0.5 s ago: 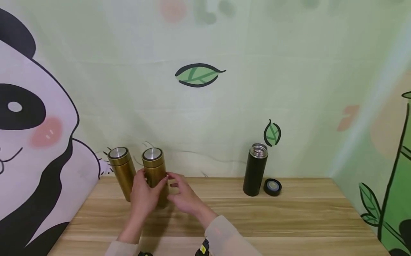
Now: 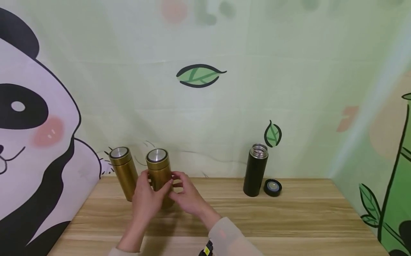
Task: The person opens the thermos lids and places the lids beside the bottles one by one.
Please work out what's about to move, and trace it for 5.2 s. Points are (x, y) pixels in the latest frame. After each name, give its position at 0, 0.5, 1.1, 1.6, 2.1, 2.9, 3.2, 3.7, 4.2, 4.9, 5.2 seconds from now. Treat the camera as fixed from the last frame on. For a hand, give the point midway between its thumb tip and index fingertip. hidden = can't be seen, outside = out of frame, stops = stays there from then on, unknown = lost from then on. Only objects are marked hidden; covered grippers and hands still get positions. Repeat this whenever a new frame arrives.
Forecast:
gold thermos bottle: (161, 181) (170, 185) (188, 194) (212, 200) (226, 205) (229, 212) stops
gold thermos lid with silver top: (157, 158) (167, 161) (187, 169) (212, 177) (227, 181) (232, 190) stops
left hand: (163, 172) (172, 175) (190, 182) (212, 188) (226, 193) (229, 198) (229, 199) (229, 200) (230, 201) stops
right hand: (169, 177) (175, 180) (190, 187) (211, 194) (223, 200) (225, 204) (226, 205) (226, 206) (229, 207) (228, 185) (221, 181)

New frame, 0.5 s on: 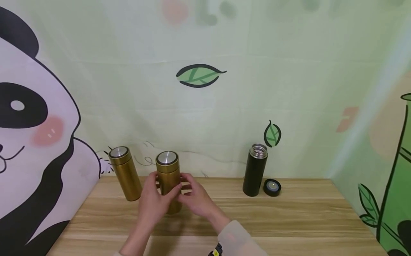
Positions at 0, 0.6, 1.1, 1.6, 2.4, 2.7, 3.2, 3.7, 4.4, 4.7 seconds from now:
gold thermos bottle: (170, 184) (188, 193) (211, 200) (226, 205) (229, 212) stops
gold thermos lid with silver top: (167, 161) (186, 169) (211, 176) (227, 181) (232, 189) stops
left hand: (171, 175) (190, 181) (212, 187) (225, 192) (229, 198) (229, 199) (229, 200) (230, 201) stops
right hand: (175, 179) (190, 187) (211, 194) (223, 199) (224, 203) (225, 204) (225, 206) (229, 206) (227, 185) (220, 181)

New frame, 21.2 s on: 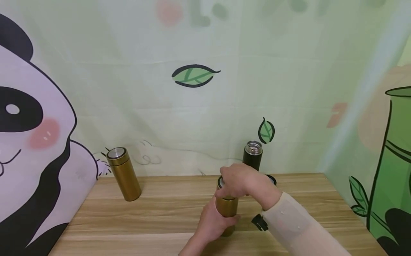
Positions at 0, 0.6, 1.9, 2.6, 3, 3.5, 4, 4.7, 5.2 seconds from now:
right hand: (216, 183) (217, 187) (219, 190) (221, 192) (222, 191) (208, 183) (214, 182) (217, 183) (218, 185)

